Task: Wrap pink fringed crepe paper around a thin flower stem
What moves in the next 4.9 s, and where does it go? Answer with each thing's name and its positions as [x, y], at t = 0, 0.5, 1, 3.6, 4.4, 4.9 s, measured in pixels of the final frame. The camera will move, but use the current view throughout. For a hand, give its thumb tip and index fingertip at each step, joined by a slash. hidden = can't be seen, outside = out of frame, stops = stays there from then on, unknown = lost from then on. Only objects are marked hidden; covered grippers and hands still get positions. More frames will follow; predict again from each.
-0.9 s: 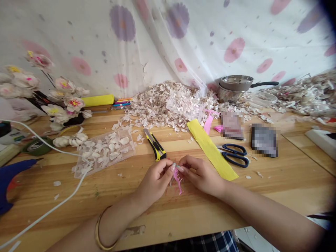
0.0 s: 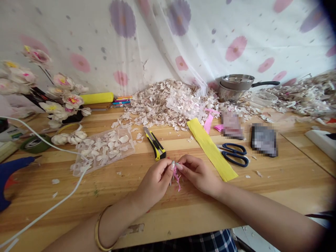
pink fringed crepe paper strip: [176, 177] [180, 179] [177, 175] [182, 166] [180, 174] [181, 174]
left hand: [173, 165]/[175, 172] [176, 169]/[178, 175] [174, 166]/[173, 173] [167, 164]/[165, 160] [179, 170]/[181, 173] [180, 171]/[182, 169]
right hand: [176, 165]/[178, 171] [177, 165]/[185, 179] [176, 171]/[178, 178] [187, 165]/[185, 170] [231, 131]/[228, 129] [274, 140]/[271, 137]

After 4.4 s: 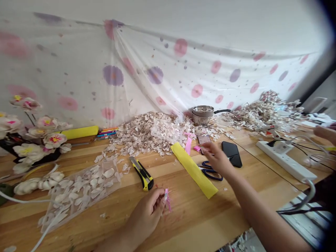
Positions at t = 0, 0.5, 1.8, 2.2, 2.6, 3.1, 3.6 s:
pink fringed crepe paper strip: [167, 200] [167, 199] [165, 208] [165, 209] [166, 209] [170, 206] [174, 185]
left hand: [166, 195]/[168, 198] [168, 196]/[170, 194] [167, 195]/[169, 197] [167, 194]/[169, 195] [167, 194]/[169, 196] [168, 193]/[170, 195] [163, 178]/[170, 187]
right hand: [203, 151]/[201, 149] [235, 153]/[234, 151] [235, 159]/[232, 160] unknown

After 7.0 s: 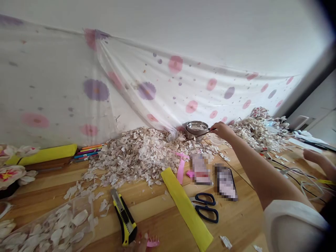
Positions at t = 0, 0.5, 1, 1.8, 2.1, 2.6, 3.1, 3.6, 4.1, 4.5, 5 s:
thick brown branch: [202, 133] [200, 126] [192, 137] [131, 209] [138, 221] [138, 226] [151, 229] [149, 231] [138, 229] [143, 224] [181, 194]
thin brown twig stem: hidden hidden hidden hidden hidden [196, 134] [175, 158] [149, 168] [131, 163] [126, 167] [105, 161]
thin curved twig: hidden hidden hidden hidden hidden [190, 132] [174, 131] [146, 148] hidden hidden hidden
right hand: [210, 131]/[210, 131] [210, 117]/[213, 122] [215, 121]/[213, 126] [194, 150]/[195, 153] [201, 147]/[202, 146] [200, 136]/[200, 136] [179, 142]/[180, 145] [153, 159]/[156, 164] [195, 137]/[195, 139] [194, 143]/[194, 141] [175, 196]/[171, 191]

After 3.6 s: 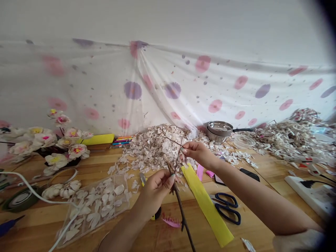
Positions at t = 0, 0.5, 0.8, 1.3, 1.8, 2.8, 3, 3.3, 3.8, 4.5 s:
thick brown branch: [180, 206] [172, 202] [174, 200] [204, 187] [226, 149] [232, 153] stops
thin brown twig stem: [177, 158] [164, 151] [160, 154] [146, 146] [148, 148] [163, 165] [166, 169] [183, 204] [163, 234] [183, 232]
left hand: [175, 177]/[177, 182] [164, 170]/[165, 173] [162, 170]/[162, 171] [165, 172]/[160, 165] [164, 183]/[165, 174] unknown
right hand: [181, 151]/[182, 156] [218, 138]/[218, 140] [217, 143]/[216, 141] [199, 187]/[194, 183] [233, 155]/[234, 150] [256, 186]/[260, 180] [257, 186]/[258, 180] [257, 186]/[256, 178] [255, 187]/[256, 178] [195, 229]/[185, 219]

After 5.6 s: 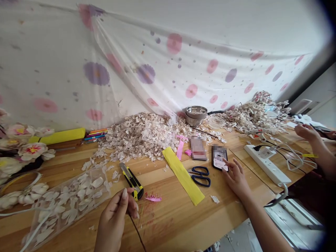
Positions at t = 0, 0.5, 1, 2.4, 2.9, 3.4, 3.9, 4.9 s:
pink fringed crepe paper strip: [153, 198] [153, 198] [153, 198] [182, 136] [194, 147] [214, 164] [169, 152] [165, 152]
left hand: [131, 191]/[134, 191] [138, 193]/[142, 191] [133, 212]/[131, 211] [67, 141]/[81, 136] unknown
right hand: [223, 169]/[224, 166] [224, 171]/[225, 166] [175, 198]/[169, 195] [184, 138]/[182, 129] unknown

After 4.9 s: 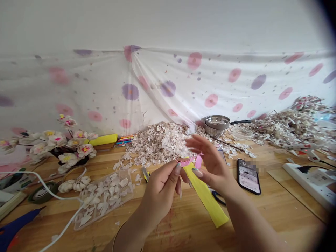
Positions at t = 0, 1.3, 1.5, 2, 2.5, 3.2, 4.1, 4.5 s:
pink fringed crepe paper strip: [185, 162] [194, 167] [195, 167] [195, 169] [195, 170] [189, 169] [186, 165] [181, 162]
thin brown twig stem: hidden [189, 179] [190, 179] [191, 183] [188, 182] [181, 185] [169, 193] [166, 186]
left hand: [182, 164]/[188, 181] [184, 172]/[187, 176] [185, 174]/[189, 178] [185, 172]/[186, 182] [184, 168]/[184, 176] [183, 168]/[181, 180] [184, 164]/[181, 161] [175, 157]/[173, 162]
right hand: [195, 170]/[193, 139] [185, 173]/[192, 171] [185, 172]/[192, 171] [187, 173]/[186, 167] [183, 176]/[186, 173] [180, 174]/[181, 161] [181, 171]/[185, 154] [186, 159]/[181, 158]

